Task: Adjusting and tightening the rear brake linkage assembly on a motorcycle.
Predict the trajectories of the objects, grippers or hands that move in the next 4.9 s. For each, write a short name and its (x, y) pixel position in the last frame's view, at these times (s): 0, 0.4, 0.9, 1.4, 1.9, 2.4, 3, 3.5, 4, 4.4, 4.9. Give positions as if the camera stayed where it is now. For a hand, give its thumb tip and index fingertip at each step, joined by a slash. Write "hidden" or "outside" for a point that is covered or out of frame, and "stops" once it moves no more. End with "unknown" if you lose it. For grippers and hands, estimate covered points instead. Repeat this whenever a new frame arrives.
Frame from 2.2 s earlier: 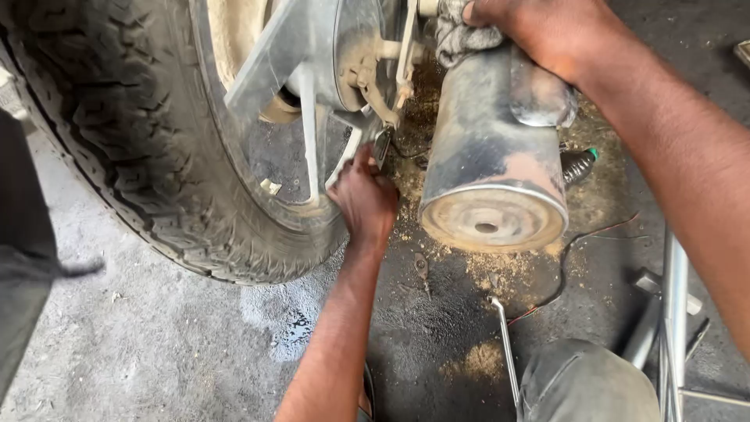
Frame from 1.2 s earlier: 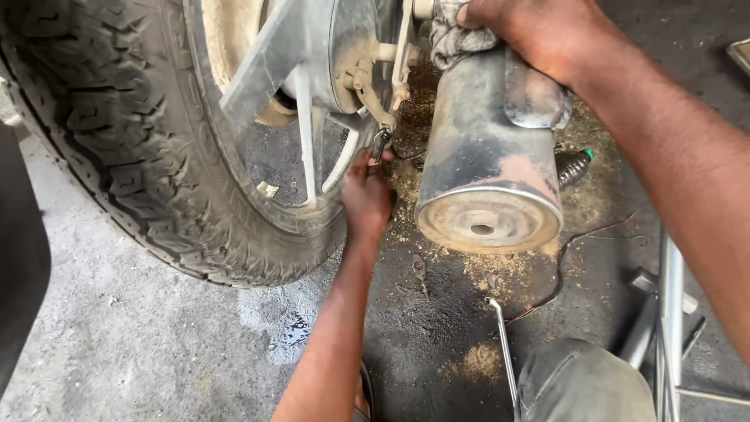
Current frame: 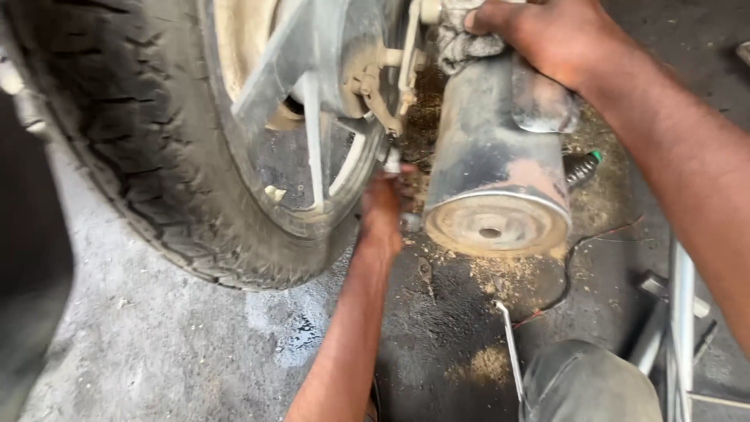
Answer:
small open-ended steel wrench: (400, 190) (402, 164) (383, 153) (413, 146) (379, 144) (383, 165) (422, 176) (413, 160) (385, 154) (409, 179) (375, 158)
left hand: (381, 167)/(407, 166) (391, 162)/(387, 147) (379, 181)/(382, 147) (410, 147)/(418, 138) (374, 152)/(373, 138) (381, 173)/(385, 153) (413, 178)/(428, 166) (397, 160)/(411, 152) (382, 173)/(385, 157) (395, 171)/(413, 165) (368, 173)/(380, 155)
right hand: (476, 19)/(494, 17) (470, 17)/(487, 21) (476, 13)/(490, 27) (482, 18)/(497, 24) (504, 30)/(520, 33) (471, 14)/(492, 23) (480, 19)/(498, 21) (471, 11)/(490, 15) (479, 16)/(495, 21) (461, 16)/(476, 12) (462, 18)/(480, 19)

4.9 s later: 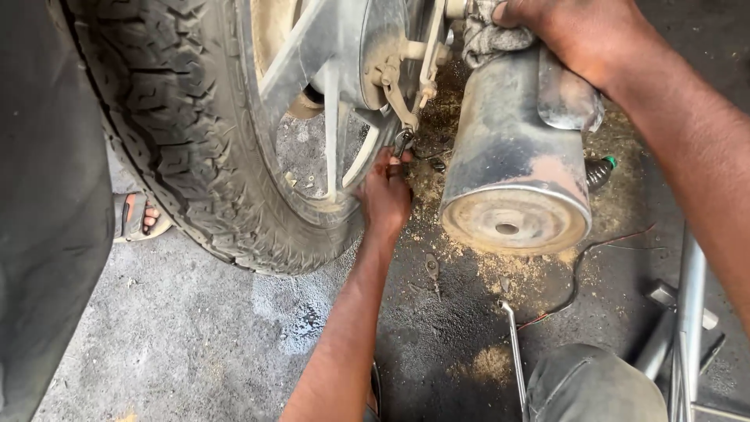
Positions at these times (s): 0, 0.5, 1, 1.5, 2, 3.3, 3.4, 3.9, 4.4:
small open-ended steel wrench: (398, 152) (389, 154) (392, 147) (395, 142) (406, 185) (422, 186) (392, 161) (435, 158) (399, 151)
left hand: (391, 167)/(403, 150) (391, 173)/(405, 155) (390, 148)/(398, 140) (381, 165)/(384, 137) (401, 173)/(414, 164) (398, 184)/(422, 180) (392, 185)/(402, 172) (420, 159)/(439, 153) (387, 177)/(390, 143)
right hand: (505, 13)/(521, 16) (508, 11)/(522, 23) (505, 32)/(517, 39) (494, 24)/(505, 26) (497, 15)/(509, 13) (503, 14)/(513, 12) (495, 12)/(502, 8) (505, 10)/(516, 13) (512, 9)/(523, 14)

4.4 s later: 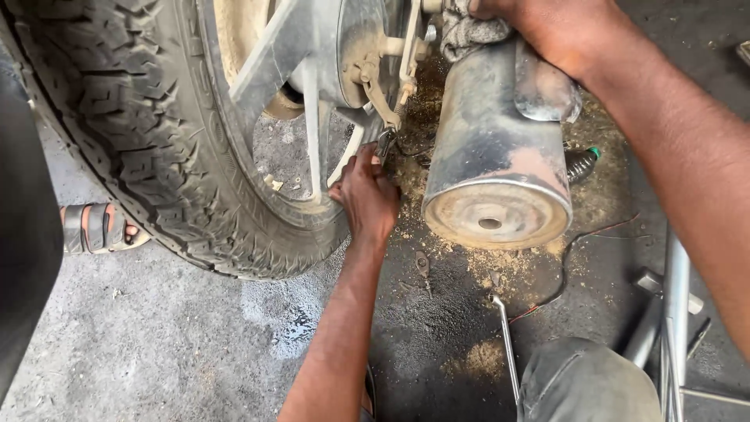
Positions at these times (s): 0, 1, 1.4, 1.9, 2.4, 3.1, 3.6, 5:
small open-ended steel wrench: (381, 152) (406, 164) (377, 156) (409, 179) (377, 159) (380, 154) (404, 158) (373, 159)
left hand: (371, 179)/(372, 145) (398, 166)/(407, 158) (366, 176)/(367, 148) (384, 171)/(391, 161) (366, 183)/(373, 148) (375, 182)/(369, 149) (387, 156)/(405, 146) (382, 182)/(393, 172)

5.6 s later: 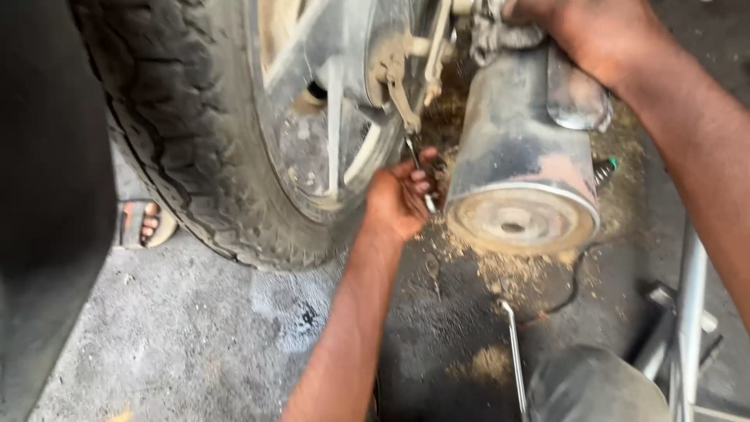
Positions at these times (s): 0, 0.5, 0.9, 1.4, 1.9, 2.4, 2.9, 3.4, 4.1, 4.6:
small open-ended steel wrench: (420, 176) (397, 146) (431, 173) (407, 151) (402, 139) (415, 176) (399, 147) (418, 171) (425, 161) (402, 144)
left hand: (409, 162)/(433, 152) (397, 163)/(404, 151) (413, 164)/(436, 168) (399, 160)/(400, 140) (398, 165)/(406, 155) (408, 160)/(427, 153) (400, 166)/(407, 153) (408, 158)/(426, 154) (406, 158)/(429, 162) (401, 163)/(416, 153)
right hand: (512, 10)/(532, 9) (518, 2)/(534, 5) outside/(532, 1) outside outside/(531, 3) (516, 3)/(530, 11) (519, 4)/(535, 3) outside (515, 6)/(533, 9) outside/(534, 12)

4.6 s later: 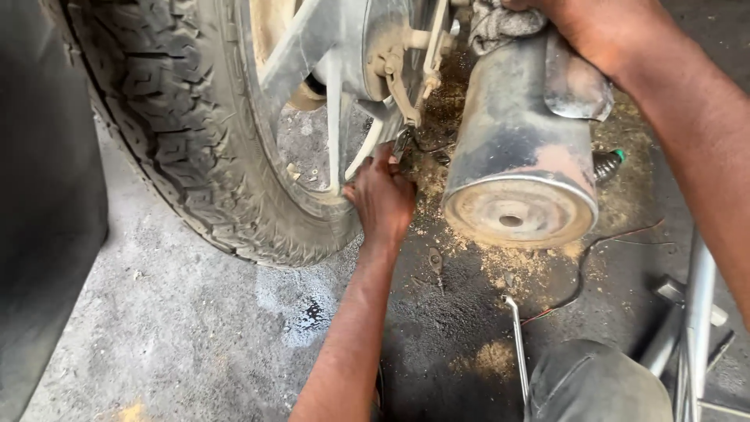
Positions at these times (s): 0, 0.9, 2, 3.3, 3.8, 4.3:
small open-ended steel wrench: (398, 149) (397, 150) (425, 162) (433, 163) (397, 152) (415, 176)
left hand: (398, 168)/(413, 158) (385, 176)/(386, 143) (424, 177)/(439, 172) (418, 165)/(435, 158) (395, 169)/(392, 147) (415, 175)/(436, 169)
right hand: (508, 1)/(523, 14) outside/(521, 8) (501, 9)/(518, 14) (514, 3)/(528, 14) (514, 4)/(529, 18) (554, 13)/(564, 24)

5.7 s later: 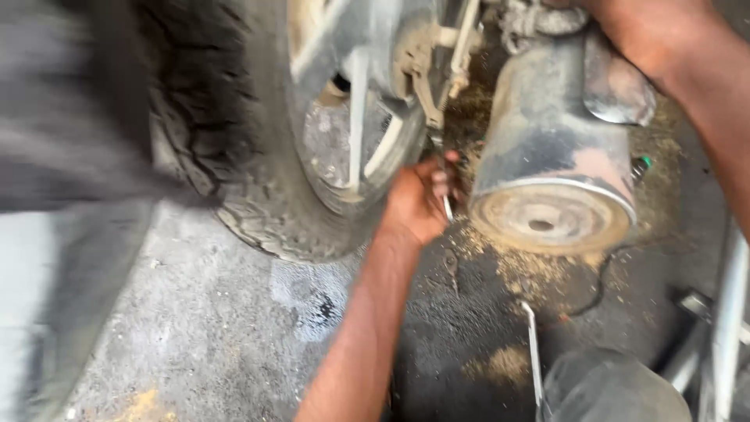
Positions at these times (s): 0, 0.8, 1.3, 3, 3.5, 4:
small open-ended steel wrench: (443, 184) (465, 173) (397, 227) (426, 135) (432, 137) (460, 159)
left hand: (433, 158)/(453, 159) (450, 161)/(465, 149) (405, 204)/(417, 203) (416, 159)/(423, 126) (426, 145)/(443, 144) (445, 152)/(441, 143)
right hand: (552, 3)/(574, 10) (573, 1)/(588, 20) outside unknown

